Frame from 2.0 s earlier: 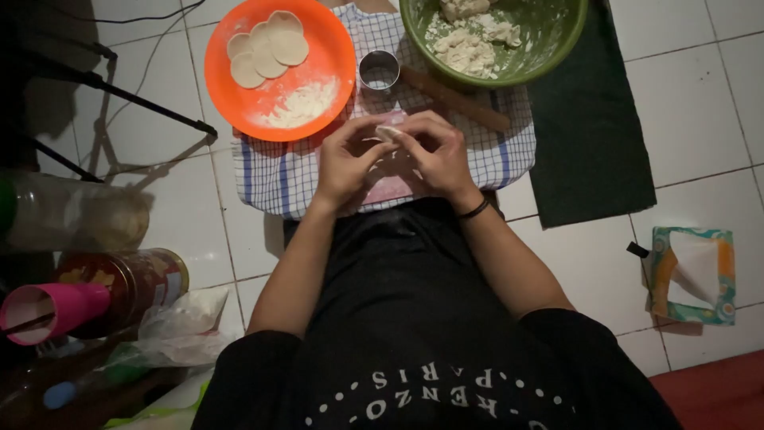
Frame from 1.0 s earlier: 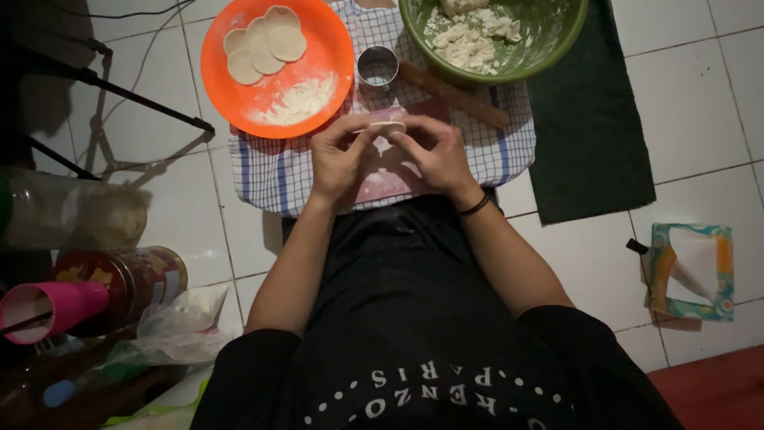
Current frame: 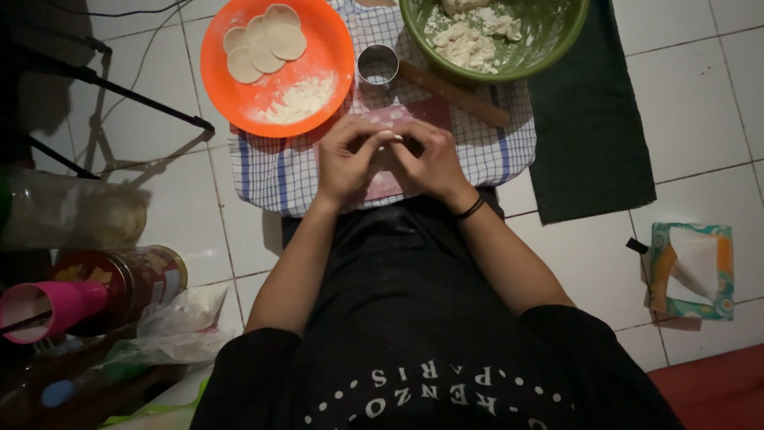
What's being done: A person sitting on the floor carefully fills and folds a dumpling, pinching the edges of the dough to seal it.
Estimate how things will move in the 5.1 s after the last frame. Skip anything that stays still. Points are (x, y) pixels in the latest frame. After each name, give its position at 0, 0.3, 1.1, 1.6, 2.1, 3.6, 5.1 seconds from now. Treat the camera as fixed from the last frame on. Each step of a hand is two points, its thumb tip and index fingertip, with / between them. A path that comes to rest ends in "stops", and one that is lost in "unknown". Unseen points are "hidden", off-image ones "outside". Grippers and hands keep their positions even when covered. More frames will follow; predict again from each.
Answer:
small round dough wrapper: (392, 137) (389, 134) (388, 133) (390, 140) (377, 131) (393, 145) (384, 137)
left hand: (392, 134)/(389, 130) (381, 126)/(381, 123) (374, 126)/(373, 125) (402, 147)/(394, 128) (385, 131)/(377, 123) (392, 145)/(390, 133) (399, 139)/(393, 125)
right hand: (388, 142)/(385, 136) (380, 146)/(386, 131) (385, 144)/(391, 142) (395, 155)/(387, 110) (390, 145)/(387, 134) (391, 155)/(392, 153) (385, 154)/(387, 142)

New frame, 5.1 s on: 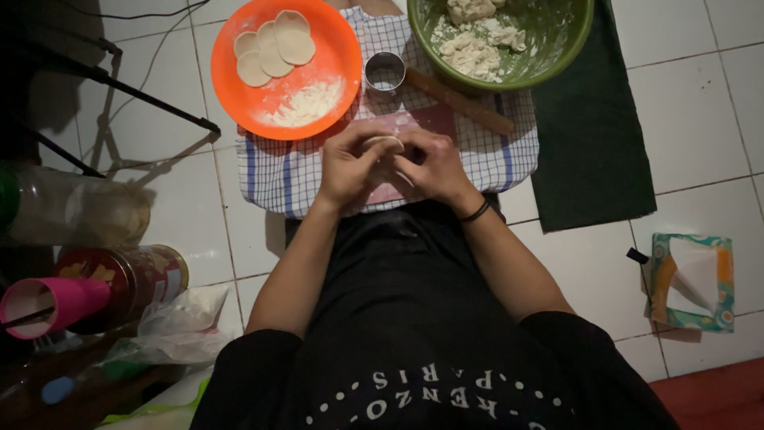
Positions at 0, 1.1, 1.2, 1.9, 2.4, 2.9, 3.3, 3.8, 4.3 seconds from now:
left hand: (402, 146)/(397, 132) (400, 140)/(391, 117) (399, 142)/(390, 122) (398, 148)/(393, 134) (394, 144)/(390, 136) (381, 130)/(376, 128) (381, 135)/(380, 129) (385, 130)/(383, 129) (394, 144)/(393, 137)
right hand: (388, 160)/(391, 148) (390, 155)/(394, 154) (391, 157)/(394, 155) (395, 157)/(395, 162) (396, 153)/(389, 149) (390, 146)/(393, 140) (386, 154)/(390, 138) (394, 147)/(398, 145) (400, 141)/(402, 139)

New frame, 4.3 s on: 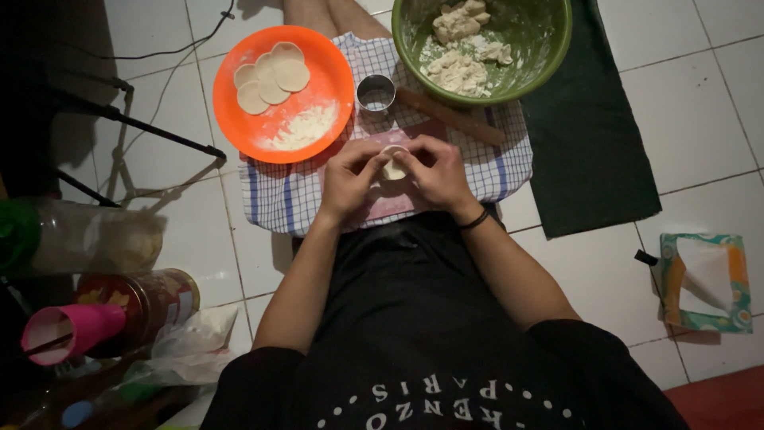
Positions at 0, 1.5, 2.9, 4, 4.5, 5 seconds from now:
small round dough wrapper: (395, 162) (399, 161) (385, 155) (390, 156) (385, 150) (391, 158)
left hand: (389, 158)/(388, 151) (397, 163)/(389, 144) (380, 146)/(377, 138) (385, 156)/(376, 147) (381, 151)/(372, 139) (391, 161)/(379, 141)
right hand: (394, 155)/(396, 153) (403, 169)/(388, 138) (388, 177)/(385, 141) (394, 162)/(396, 159) (390, 162)/(392, 150) (400, 153)/(398, 153)

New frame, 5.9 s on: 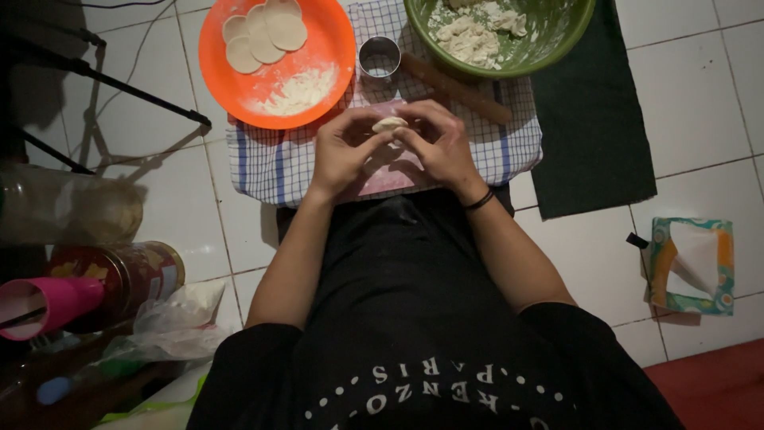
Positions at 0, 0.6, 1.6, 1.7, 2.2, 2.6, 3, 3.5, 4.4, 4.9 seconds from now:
small round dough wrapper: (389, 127) (390, 127) (392, 131) (391, 129) (394, 132) (398, 132) (391, 126) (394, 131) (399, 138) (400, 142)
left hand: (394, 135)/(382, 113) (385, 125)/(375, 109) (392, 134)/(386, 121) (390, 132)/(384, 119) (395, 137)/(387, 120) (396, 140)/(389, 122) (399, 137)/(391, 111) (399, 142)/(395, 111) (401, 139)/(391, 95) (409, 153)/(402, 101)
right hand: (393, 132)/(396, 113) (397, 128)/(395, 118) (402, 131)/(402, 131) (400, 128)/(398, 128) (398, 129)/(395, 125) (400, 132)/(400, 132) (395, 126)/(396, 120) (396, 128)/(392, 125) (402, 122)/(395, 116) (399, 129)/(398, 133)

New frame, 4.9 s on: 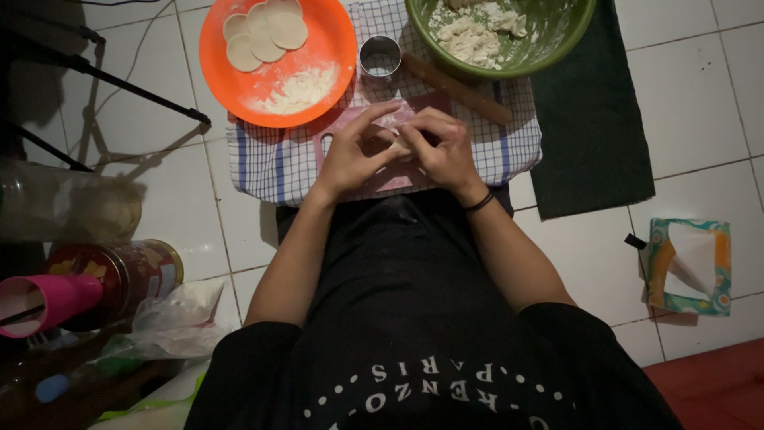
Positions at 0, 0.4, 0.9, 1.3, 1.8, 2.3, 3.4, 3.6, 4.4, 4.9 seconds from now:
small round dough wrapper: (401, 141) (387, 118) (383, 130) (371, 116) (370, 115) (371, 113) (381, 120) (385, 106) (389, 111) (384, 112)
left hand: (409, 151)/(403, 100) (378, 122)/(371, 103) (392, 126)/(385, 118) (375, 111)/(370, 106) (372, 109)/(368, 105) (374, 111)/(369, 105) (381, 113)/(378, 111) (379, 107)/(378, 105) (389, 115)/(381, 111) (384, 111)/(376, 107)
right hand: (400, 128)/(399, 131) (390, 134)/(393, 119) (391, 136)/(394, 137) (402, 125)/(399, 114) (373, 239)/(367, 221) (367, 255)/(348, 230) (379, 135)/(382, 128) (387, 119)/(390, 113) (390, 114)/(388, 109) (385, 115)/(384, 109)

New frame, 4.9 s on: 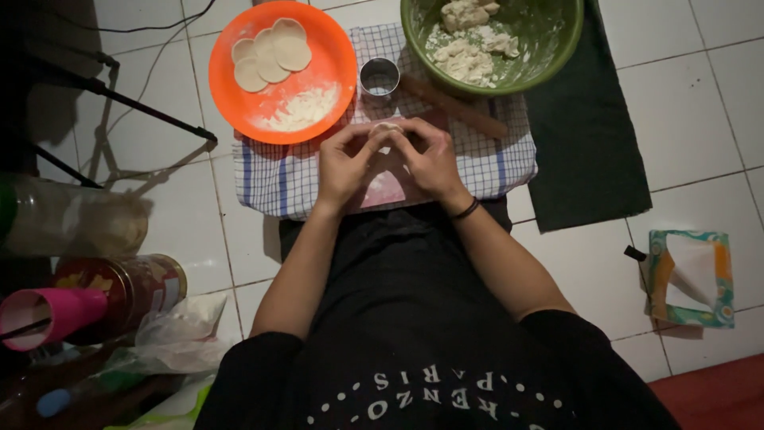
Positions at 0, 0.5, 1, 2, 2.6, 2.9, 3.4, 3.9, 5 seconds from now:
right hand: (386, 134)/(384, 129) (379, 147)/(382, 118) (379, 143)/(382, 127) (383, 140)/(388, 133) (371, 154)/(375, 115) (377, 152)/(374, 115) (376, 157)/(374, 123) (379, 152)/(377, 114) (371, 157)/(370, 113)

